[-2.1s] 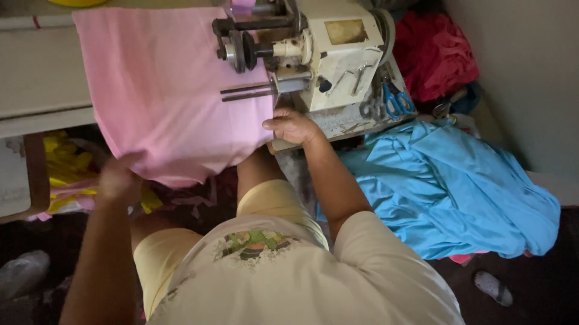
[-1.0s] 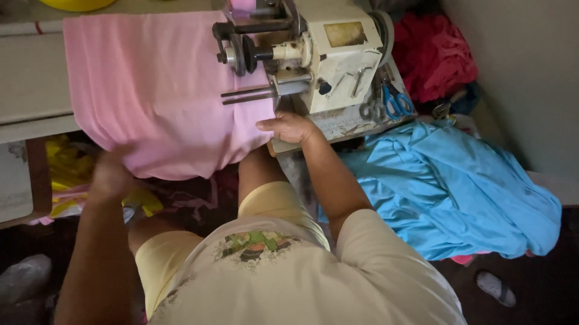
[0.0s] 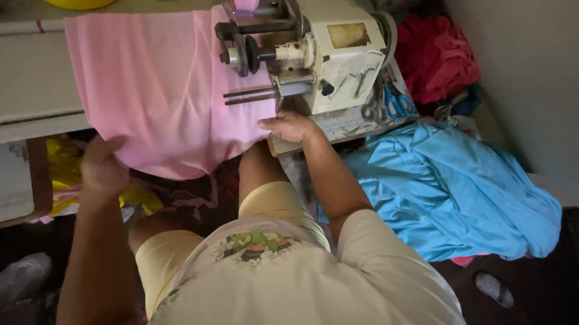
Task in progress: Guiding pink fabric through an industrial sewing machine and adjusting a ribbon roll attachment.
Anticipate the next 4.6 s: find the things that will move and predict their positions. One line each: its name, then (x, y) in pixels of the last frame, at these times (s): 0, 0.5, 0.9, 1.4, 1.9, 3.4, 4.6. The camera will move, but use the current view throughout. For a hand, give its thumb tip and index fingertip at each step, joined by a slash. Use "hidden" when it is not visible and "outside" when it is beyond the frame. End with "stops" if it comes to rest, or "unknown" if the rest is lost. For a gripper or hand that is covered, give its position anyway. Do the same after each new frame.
pink fabric: (166, 92) (173, 98) (171, 98) (163, 95) (156, 98) (158, 99) (155, 94)
left hand: (132, 151)/(132, 145) (178, 176)/(164, 164) (153, 166)/(148, 162) (121, 152)/(112, 149) (137, 160)/(136, 150) (132, 160)/(136, 160) (119, 157)/(124, 148)
right hand: (260, 123)/(252, 128) (264, 118)/(255, 122) (264, 123)/(266, 128) (262, 122)/(250, 119) (259, 125)/(263, 136) (261, 124)/(250, 123) (258, 122)/(263, 140)

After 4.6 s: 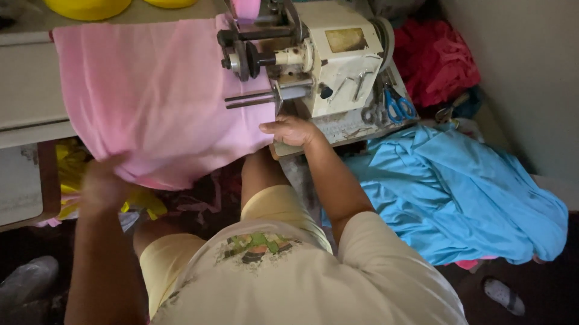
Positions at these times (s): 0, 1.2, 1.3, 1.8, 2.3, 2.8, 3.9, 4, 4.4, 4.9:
left hand: (127, 162)/(132, 153) (153, 172)/(148, 169) (157, 172)/(153, 167) (145, 166)/(137, 156) (151, 165)/(151, 161) (158, 176)/(160, 170) (150, 171)/(144, 166) (127, 168)/(123, 153) (131, 160)/(133, 148) (151, 161)/(139, 161)
right hand: (262, 127)/(266, 145) (266, 128)/(260, 125) (272, 128)/(265, 123) (262, 130)/(254, 127) (262, 130)/(254, 131) (262, 129)/(255, 130) (262, 129)/(260, 134) (262, 129)/(258, 135) (261, 127)/(250, 129) (259, 129)/(252, 134)

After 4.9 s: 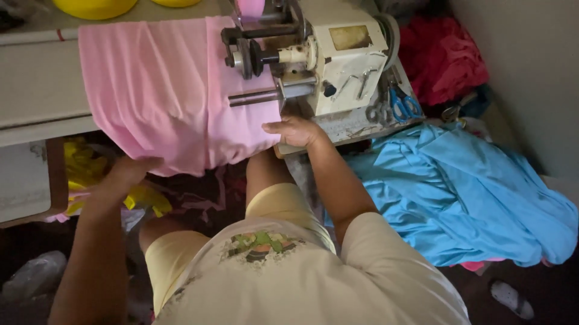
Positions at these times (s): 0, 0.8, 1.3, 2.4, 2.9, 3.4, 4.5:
left hand: (158, 159)/(147, 159) (139, 165)/(140, 158) (146, 170)/(147, 162) (167, 173)/(164, 177) (152, 179)/(153, 167) (166, 167)/(162, 170) (162, 168)/(155, 163)
right hand: (265, 127)/(258, 132) (266, 128)/(265, 143) (267, 125)/(263, 138) (269, 131)/(261, 133) (274, 128)/(267, 128) (271, 127)/(260, 128) (267, 126)/(258, 127)

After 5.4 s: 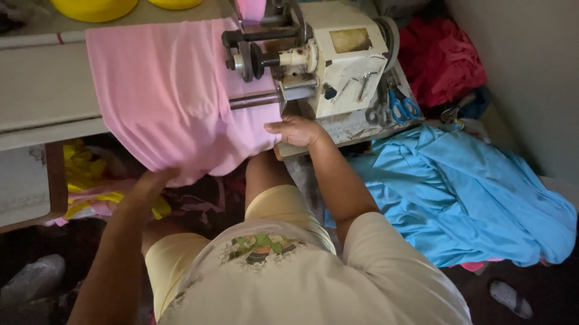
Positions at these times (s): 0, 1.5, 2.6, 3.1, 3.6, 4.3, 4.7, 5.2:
pink fabric: (179, 101) (177, 100) (172, 106) (171, 101) (173, 103) (174, 101) (177, 105) (166, 108)
left hand: (172, 170)/(169, 167) (165, 174)/(155, 167) (152, 166)/(155, 164) (142, 172)/(121, 160) (177, 174)/(166, 181) (155, 176)/(155, 168) (167, 178)/(168, 173) (113, 170)/(117, 149)
right hand: (267, 126)/(262, 136) (269, 130)/(261, 130) (268, 129)/(260, 131) (268, 127)/(267, 146) (268, 125)/(277, 132) (265, 126)/(264, 137) (267, 126)/(269, 144) (269, 122)/(259, 131)

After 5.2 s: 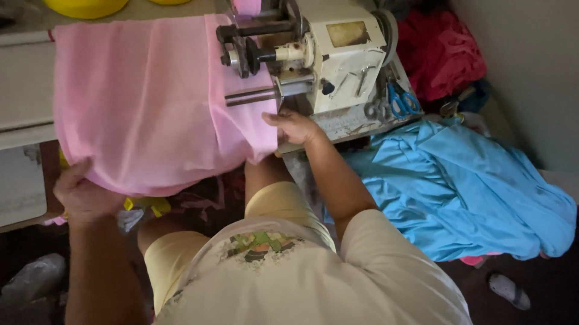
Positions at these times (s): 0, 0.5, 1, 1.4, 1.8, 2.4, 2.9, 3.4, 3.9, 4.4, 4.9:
pink fabric: (161, 107) (151, 105) (166, 107) (163, 102) (162, 103) (165, 102) stops
left hand: (110, 170)/(113, 148) (103, 161)/(91, 157) (169, 186)/(163, 183) (151, 171)/(153, 164) (153, 178)/(137, 165) (138, 179)/(137, 167) (159, 179)/(161, 164) (147, 175)/(144, 158) (123, 152)/(119, 160) (136, 163)/(133, 154) (156, 177)/(156, 164)
right hand: (266, 119)/(255, 128) (266, 118)/(257, 103) (270, 118)/(263, 110) (266, 126)/(271, 139) (260, 126)/(265, 132) (262, 120)/(253, 121) (263, 120)/(269, 128) (263, 122)/(258, 126) stops

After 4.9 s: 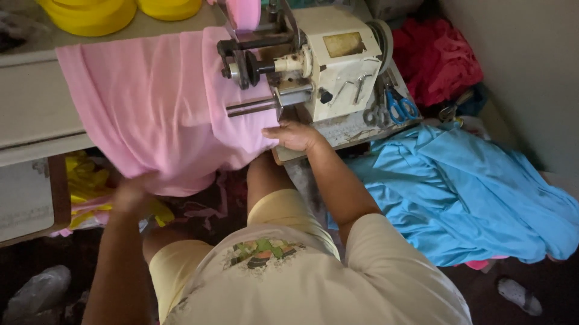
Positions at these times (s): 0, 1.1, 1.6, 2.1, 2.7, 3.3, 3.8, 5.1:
left hand: (159, 187)/(159, 174) (151, 184)/(152, 176) (160, 179)/(162, 182) (173, 181)/(168, 179) (139, 170)/(130, 166) (154, 170)/(149, 169) (157, 172)/(157, 168) (166, 171)/(157, 169)

